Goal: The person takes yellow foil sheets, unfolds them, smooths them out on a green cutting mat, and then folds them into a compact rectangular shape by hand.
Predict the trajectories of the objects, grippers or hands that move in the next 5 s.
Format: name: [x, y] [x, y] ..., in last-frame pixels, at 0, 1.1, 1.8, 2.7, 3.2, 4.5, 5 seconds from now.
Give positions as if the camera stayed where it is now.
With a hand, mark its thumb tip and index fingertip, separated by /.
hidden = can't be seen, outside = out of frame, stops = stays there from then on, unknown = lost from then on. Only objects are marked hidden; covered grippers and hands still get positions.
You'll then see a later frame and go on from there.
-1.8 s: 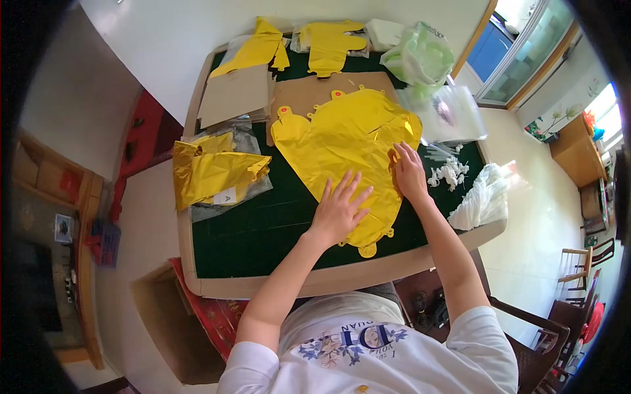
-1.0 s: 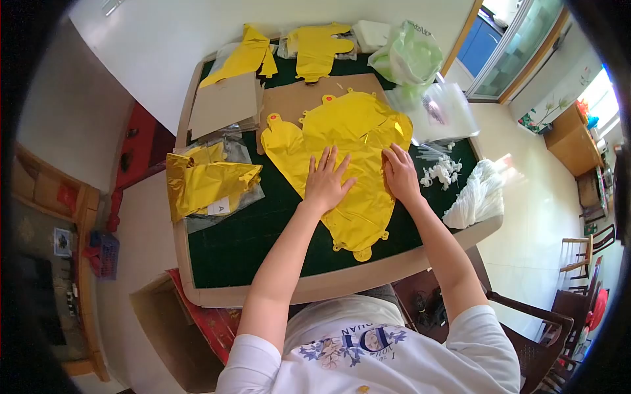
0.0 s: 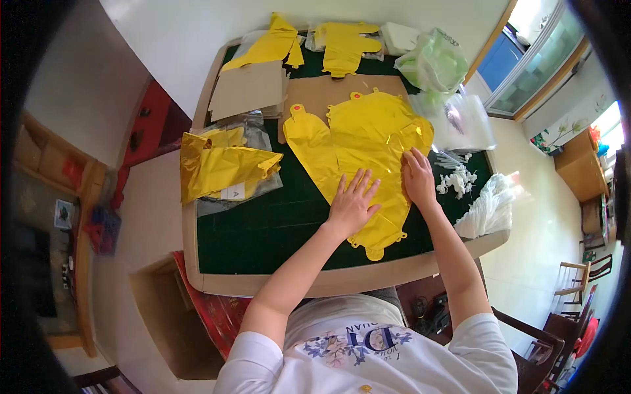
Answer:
right hand: [407, 164]/[407, 154] [407, 166]/[405, 155] [397, 108]/[407, 100] [390, 93]/[396, 78] [403, 162]/[401, 151] [404, 167]/[404, 156] [408, 164]/[410, 152]

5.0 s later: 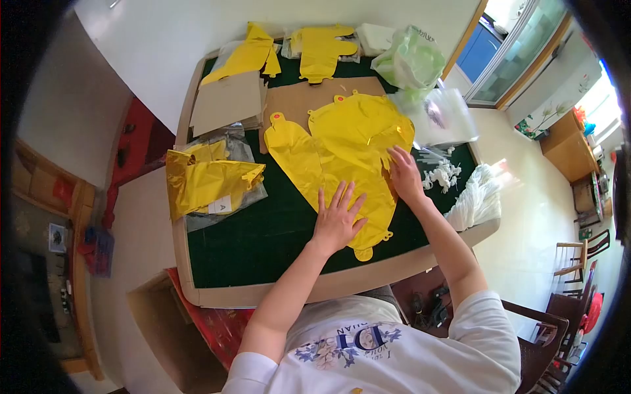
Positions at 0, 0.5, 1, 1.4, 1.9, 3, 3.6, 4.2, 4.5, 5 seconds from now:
left hand: [364, 220]/[363, 196] [364, 221]/[362, 196] [364, 220]/[363, 195] [368, 196]/[363, 173] [360, 184]/[357, 164] stops
right hand: [390, 163]/[391, 151] [393, 145]/[389, 150] [377, 182]/[368, 165] [375, 183]/[367, 167] [380, 193]/[370, 176] [400, 202]/[390, 186] [379, 193]/[374, 181] [393, 122]/[400, 114] [390, 110]/[396, 107] [376, 115]/[373, 112]

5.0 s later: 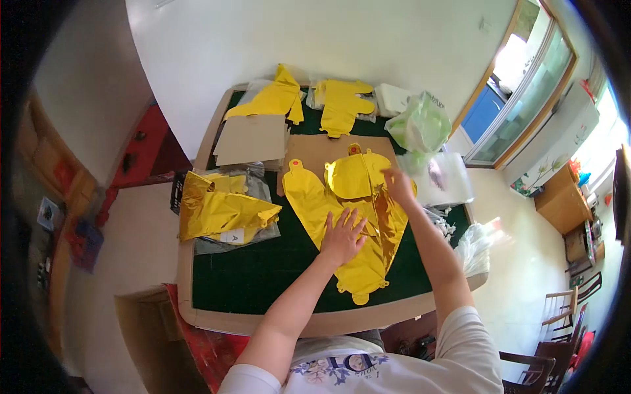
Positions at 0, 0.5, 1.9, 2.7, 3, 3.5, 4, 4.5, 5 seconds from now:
right hand: [386, 175]/[383, 171] [382, 192]/[376, 180] [364, 175]/[362, 165] [371, 176]/[366, 167] [379, 199]/[371, 187] [390, 170]/[396, 164] [385, 161]/[382, 158] [371, 182]/[366, 171] [365, 184]/[362, 174]

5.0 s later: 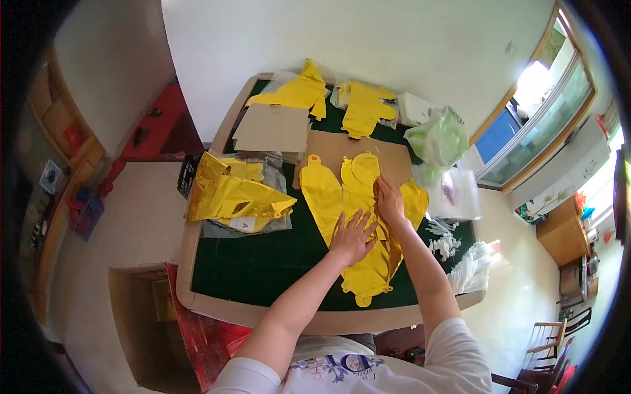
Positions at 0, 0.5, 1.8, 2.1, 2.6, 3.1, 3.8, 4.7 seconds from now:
right hand: [381, 189]/[379, 178] [377, 182]/[377, 172] [388, 212]/[380, 199] [401, 208]/[405, 196] [381, 194]/[381, 184] [421, 195]/[430, 187] [410, 195]/[407, 185] [411, 229]/[406, 218]

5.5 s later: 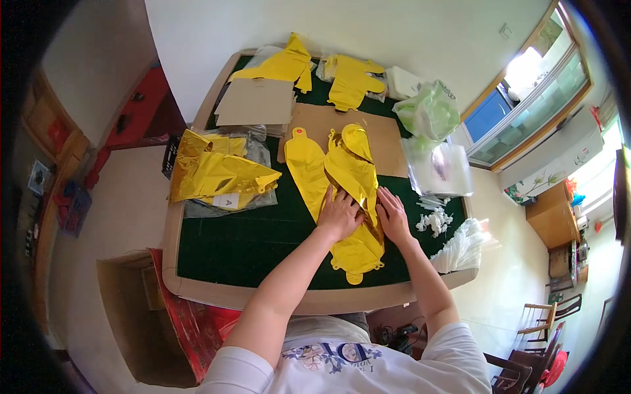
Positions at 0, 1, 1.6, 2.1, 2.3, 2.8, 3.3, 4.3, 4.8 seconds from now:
left hand: [364, 215]/[361, 195] [364, 216]/[359, 196] [363, 216]/[359, 195] [355, 196]/[355, 190] [367, 205]/[368, 191] [362, 216]/[362, 197] [363, 215]/[362, 197] [364, 215]/[364, 197] [334, 167]/[317, 158]
right hand: [379, 207]/[379, 191] [372, 197]/[373, 181] [371, 198]/[372, 180] [369, 198]/[371, 180] [368, 199]/[370, 181] [373, 205]/[374, 187] [380, 233]/[380, 212] [364, 181]/[367, 165] [362, 181]/[366, 165]

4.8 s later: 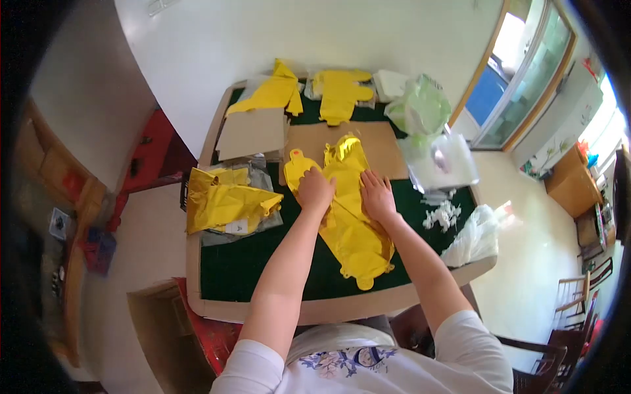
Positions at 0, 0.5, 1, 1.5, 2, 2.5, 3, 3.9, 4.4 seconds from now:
left hand: [332, 181]/[315, 175] [341, 157]/[339, 168] [348, 187]/[331, 169] [344, 171]/[337, 167] [355, 186]/[353, 173] [355, 190]/[352, 173] [307, 193]/[291, 189] [344, 175]/[340, 164] [350, 199]/[351, 183]

